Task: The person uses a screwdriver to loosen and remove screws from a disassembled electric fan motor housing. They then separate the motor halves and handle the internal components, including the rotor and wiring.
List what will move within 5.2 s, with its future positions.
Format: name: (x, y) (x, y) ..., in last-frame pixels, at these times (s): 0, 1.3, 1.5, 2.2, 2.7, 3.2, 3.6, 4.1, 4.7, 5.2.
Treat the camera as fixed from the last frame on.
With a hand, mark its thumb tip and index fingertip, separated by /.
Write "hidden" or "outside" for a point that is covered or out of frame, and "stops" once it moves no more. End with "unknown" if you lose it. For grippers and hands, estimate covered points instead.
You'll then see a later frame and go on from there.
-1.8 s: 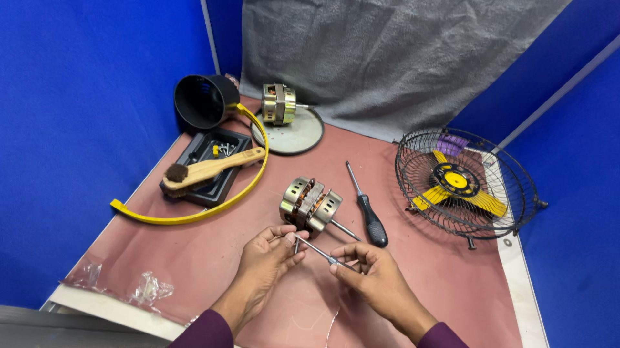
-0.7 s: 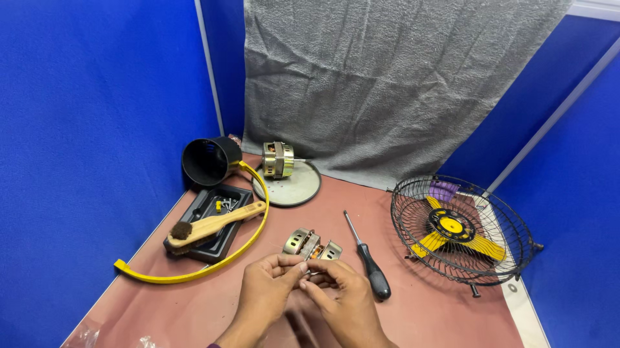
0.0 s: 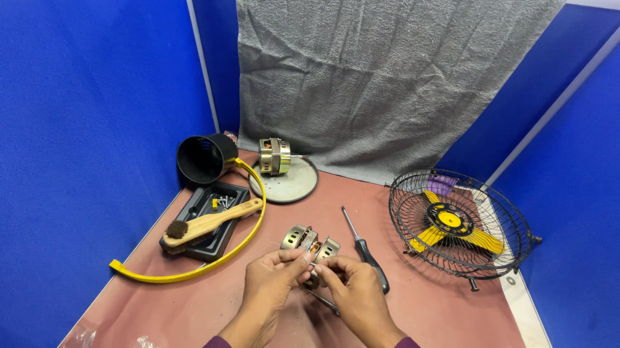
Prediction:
long thin metal screw: (313, 265) (318, 261) (325, 260) (315, 255) (318, 256) (318, 252) (315, 251) (311, 250) (317, 251) (318, 251)
left hand: (307, 256)/(306, 254) (312, 257)/(316, 257) (317, 259)/(320, 258) (307, 252)/(310, 252) (310, 252)/(311, 252) (308, 248)/(319, 249) (303, 244)/(314, 250) (300, 245)/(310, 251) (309, 245)/(318, 252) (308, 245)/(319, 252)
right hand: (319, 269)/(318, 270) (324, 258)/(326, 265) (330, 253)/(324, 270) (317, 263)/(320, 255) (321, 262)/(321, 260) (327, 256)/(319, 262) (319, 264)/(321, 253) (316, 262)/(316, 250) (323, 259)/(320, 261) (327, 255)/(321, 259)

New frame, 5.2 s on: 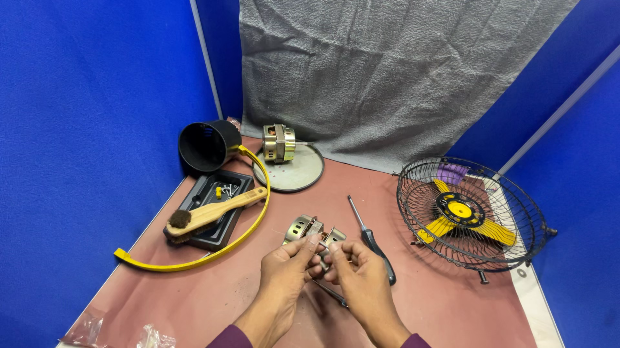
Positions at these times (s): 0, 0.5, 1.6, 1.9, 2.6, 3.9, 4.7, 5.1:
long thin metal screw: (324, 245) (325, 245) (324, 246) (322, 246) (325, 243) (330, 249) (341, 252) (342, 253)
left hand: (314, 238)/(325, 245) (316, 239)/(325, 243) (316, 239)/(325, 243) (314, 240)/(323, 243) (319, 239)/(327, 242) (324, 242)/(330, 245) (330, 249)/(339, 253) (334, 254)/(343, 254)
right hand: (332, 249)/(327, 252) (329, 256)/(330, 248) (327, 254)/(327, 251) (328, 254)/(329, 244) (336, 248)/(331, 249) (336, 254)/(333, 257) (351, 251)/(338, 263) (353, 257)/(353, 253)

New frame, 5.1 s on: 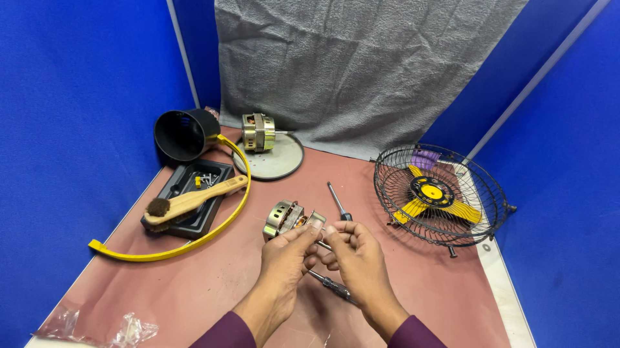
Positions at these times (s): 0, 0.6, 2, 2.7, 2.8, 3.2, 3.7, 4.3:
long thin metal screw: (323, 229) (344, 237) (320, 233) (321, 229) stops
left hand: (315, 230)/(323, 230) (337, 227)/(343, 235) (314, 226)/(320, 232) (316, 224)/(322, 223) (316, 224)/(321, 222) (320, 225)/(324, 222) (317, 222)/(321, 221) (316, 229)/(320, 226)
right hand: (332, 232)/(332, 229) (347, 242)/(347, 239) (324, 228)/(319, 232) (327, 220)/(322, 226) (329, 221)/(325, 221) (332, 223)/(329, 220) (330, 229)/(328, 224) (330, 222)/(324, 232)

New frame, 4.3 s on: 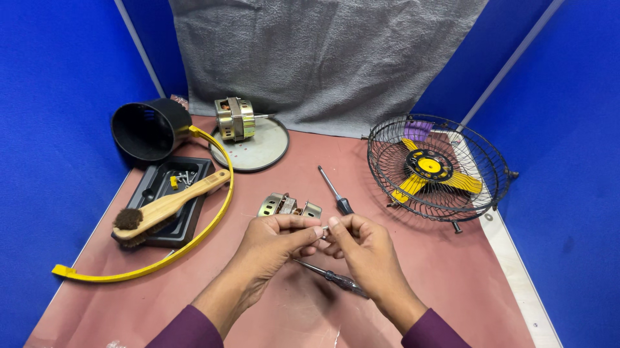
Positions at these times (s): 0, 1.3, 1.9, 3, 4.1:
long thin metal screw: (325, 229) (312, 223) (310, 224) hidden hidden
wooden brush: (171, 204) (171, 204) (171, 204) (178, 185) (161, 183)
left hand: (316, 233)/(320, 228) (303, 224)/(308, 222) (302, 225)/(309, 224) (165, 174)/(163, 171) (278, 249)/(277, 187)
right hand: (331, 221)/(325, 233) (318, 223)/(314, 226) (314, 226)/(311, 228) (296, 246)/(291, 243) (294, 256)/(315, 196)

